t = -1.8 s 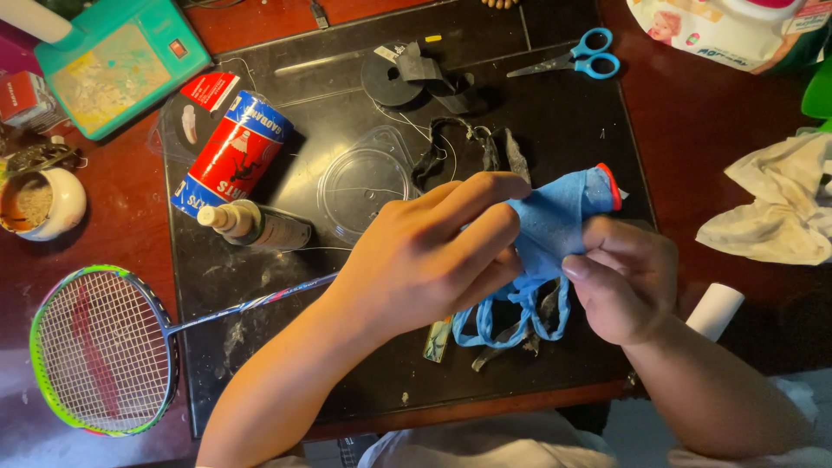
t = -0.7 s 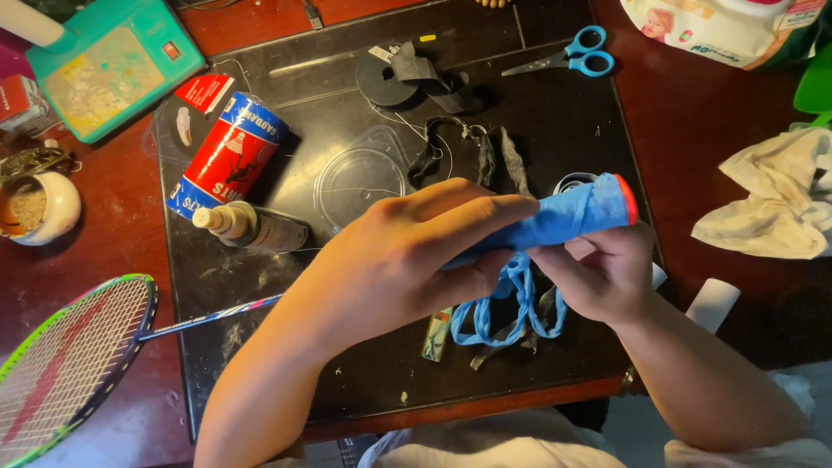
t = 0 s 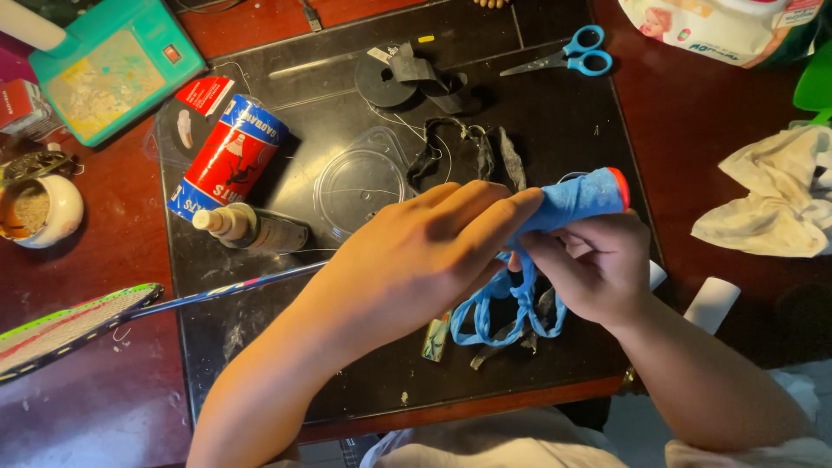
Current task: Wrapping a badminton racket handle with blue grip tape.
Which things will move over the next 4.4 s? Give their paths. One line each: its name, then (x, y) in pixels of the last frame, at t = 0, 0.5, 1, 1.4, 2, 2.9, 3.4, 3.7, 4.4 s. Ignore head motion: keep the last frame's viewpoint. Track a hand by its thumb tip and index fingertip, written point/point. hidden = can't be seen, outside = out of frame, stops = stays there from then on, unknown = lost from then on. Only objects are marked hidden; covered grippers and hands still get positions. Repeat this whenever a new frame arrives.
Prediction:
badminton racket with green-rimmed head: (312, 268) (285, 275) (277, 276) (291, 264) (319, 260) (330, 260) stops
blue grip tape: (517, 270) (515, 267) (513, 269) (519, 275) (528, 276) (525, 278) (507, 274) stops
left hand: (508, 273)/(534, 192) (497, 252)/(533, 194) (490, 266)/(543, 218) (519, 268)/(531, 209) (521, 278)/(519, 226) (523, 297)/(523, 274) (490, 287)/(492, 286) (490, 287)/(485, 296) (491, 285)/(475, 287)
right hand: (528, 241)/(521, 232) (524, 249)/(515, 235) (527, 250)/(520, 233) (525, 262)/(527, 243) (565, 262)/(575, 213) (556, 253)/(566, 219) (554, 252)/(557, 226) (548, 251)/(548, 232) (534, 260)/(533, 246)

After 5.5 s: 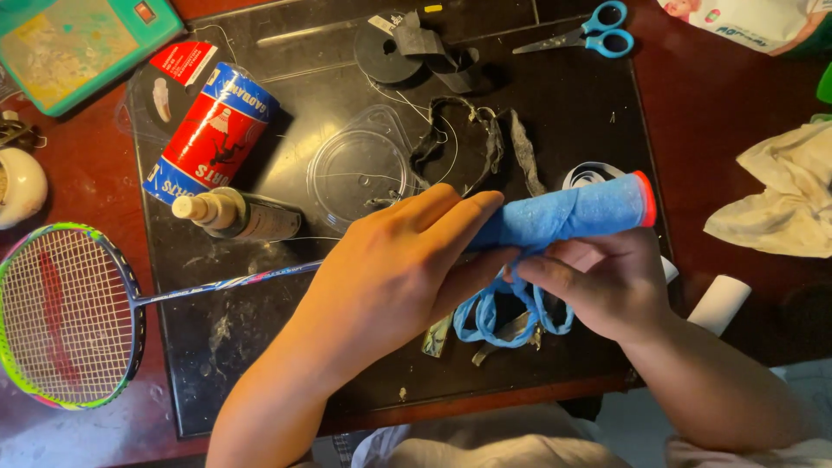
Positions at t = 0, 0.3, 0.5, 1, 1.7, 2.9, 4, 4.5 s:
badminton racket with green-rimmed head: (306, 268) (301, 265) (300, 264) (277, 266) (302, 290) (271, 308) (307, 272) (324, 265)
blue grip tape: (515, 273) (521, 269) (524, 272) (518, 242) (525, 255) (524, 259) (536, 254) (544, 279)
left hand: (506, 268)/(496, 204) (505, 253)/(518, 180) (509, 254)/(516, 176) (488, 224)/(491, 147) (503, 249)/(507, 165) (573, 229)/(572, 196) (549, 277)/(572, 190) (538, 257)/(545, 184)
right hand: (531, 271)/(529, 225) (544, 271)/(523, 236) (562, 268)/(508, 242) (538, 264)/(507, 251) (545, 234)/(541, 223) (565, 244)/(547, 230) (553, 237)/(548, 227) (543, 256)/(534, 226)

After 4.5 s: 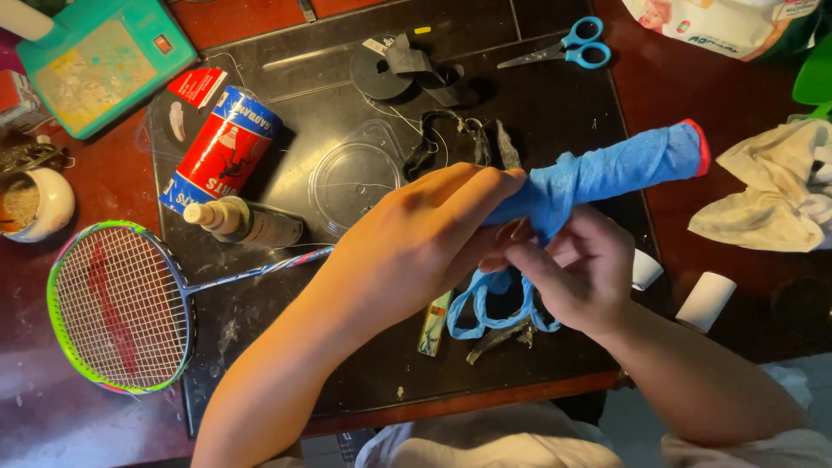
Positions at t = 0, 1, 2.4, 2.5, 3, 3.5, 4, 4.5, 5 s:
badminton racket with green-rimmed head: (315, 255) (298, 273) (267, 311) (254, 322) (242, 327) (283, 275) (250, 283) (124, 400) (171, 417)
blue grip tape: (525, 270) (508, 276) (517, 281) (515, 285) (506, 271) (513, 253) (515, 248) (725, 249) (677, 270)
left hand: (513, 246)/(513, 176) (500, 260)/(517, 193) (514, 259)/(542, 175) (508, 256)/(535, 171) (500, 232)/(512, 155) (489, 230)/(521, 155) (489, 184)/(465, 120) (335, 193)/(320, 131) (398, 229)/(373, 192)
right hand: (522, 249)/(514, 222) (532, 241)/(513, 227) (543, 243)/(518, 245) (540, 250)/(516, 243) (544, 236)/(527, 226) (528, 241)/(514, 214) (527, 242)/(505, 253) (758, 362)/(764, 332) unknown

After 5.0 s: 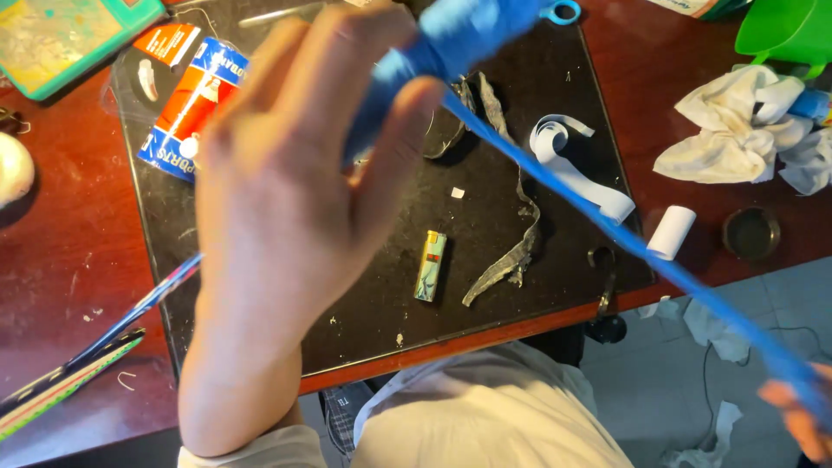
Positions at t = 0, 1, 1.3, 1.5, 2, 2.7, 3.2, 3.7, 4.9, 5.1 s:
badminton racket with green-rimmed head: (190, 266) (253, 284) (255, 264) (259, 241) (270, 230) (280, 234) (279, 232) (286, 242) (284, 251) (284, 250)
blue grip tape: (637, 207) (477, 248) (465, 223) (465, 211) (483, 203) (513, 207) (466, 190) (476, 213) (512, 142) (516, 106)
left hand: (405, 98)/(385, 54) (449, 192)/(437, 143) (434, 195)/(423, 142) (437, 187)/(425, 142) (438, 186)/(423, 160) (455, 183)/(438, 117) (451, 178)/(432, 113) (445, 177)/(430, 110) (451, 182)/(429, 142) (453, 183)/(432, 148)

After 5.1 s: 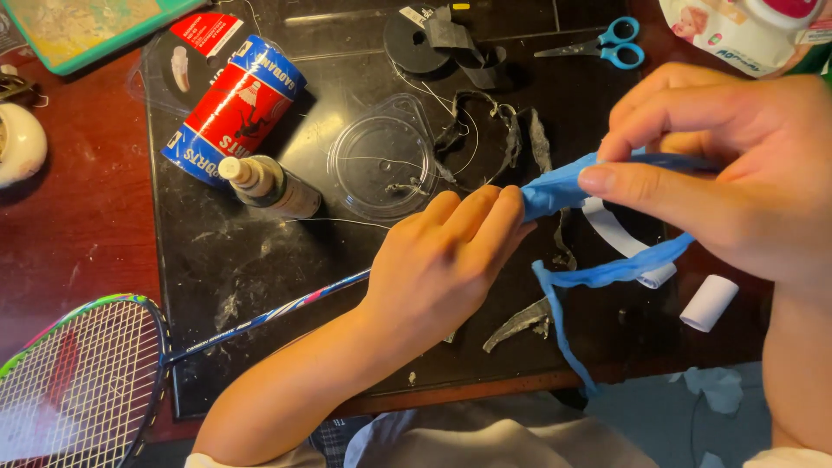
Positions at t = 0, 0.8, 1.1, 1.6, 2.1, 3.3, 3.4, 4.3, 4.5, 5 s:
badminton racket with green-rimmed head: (341, 285) (345, 279) (347, 279) (324, 292) (340, 319) (383, 323) (384, 321) (379, 315) (380, 313) (374, 311)
blue grip tape: (611, 166) (573, 122) (562, 126) (619, 161) (691, 249) (585, 291) (592, 294) (614, 267) (627, 258) (583, 279)
left hand: (527, 234)/(513, 197) (530, 239)/(519, 197) (524, 238)/(524, 189) (516, 238)/(507, 199) (532, 251)/(536, 212) (551, 251)/(568, 195) (551, 252)/(570, 196) (551, 254)/(557, 188) (551, 251)/(554, 197) (551, 255)/(568, 187)
right hand: (602, 176)/(608, 173) (575, 84)/(574, 92) (565, 87)/(558, 97) (660, 132)/(652, 124) (740, 261)/(742, 260) (598, 319)/(601, 309) (608, 317)/(603, 305) (637, 220)/(623, 215) (634, 220)/(638, 195) (597, 259)/(603, 238)

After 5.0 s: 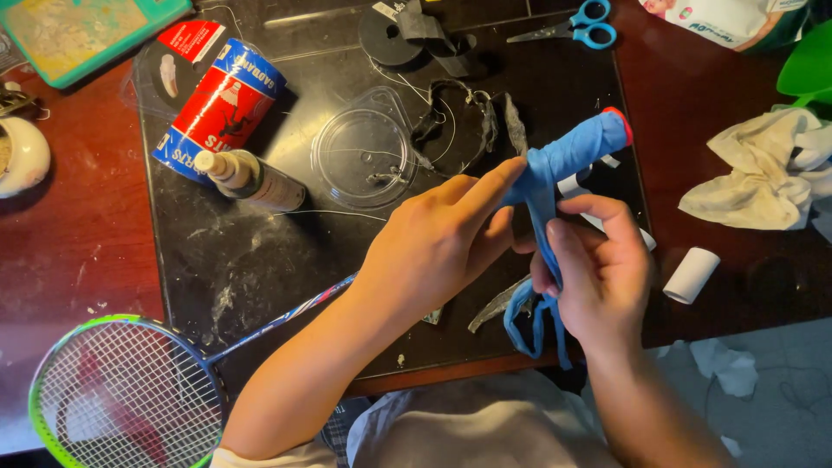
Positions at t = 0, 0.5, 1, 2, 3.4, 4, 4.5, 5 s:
badminton racket with green-rimmed head: (341, 286) (328, 289) (320, 288) (283, 315) (325, 284) (317, 295) (339, 275) (342, 266)
blue grip tape: (549, 250) (532, 277) (521, 280) (544, 296) (546, 266) (512, 310) (537, 296) (539, 289)
left hand: (509, 225)/(516, 156) (529, 255)/(511, 191) (532, 268)/(509, 214) (559, 285)/(556, 225) (549, 267)/(574, 202) (543, 296)/(567, 220) (545, 299)/(528, 257) (554, 273)/(537, 235)
right hand: (560, 228)/(566, 209) (541, 239)/(541, 220) (533, 255)/(535, 229) (565, 270)/(554, 252) (568, 251)/(545, 259) (535, 251)/(528, 245) (554, 260)/(541, 255) (570, 278)/(570, 254)

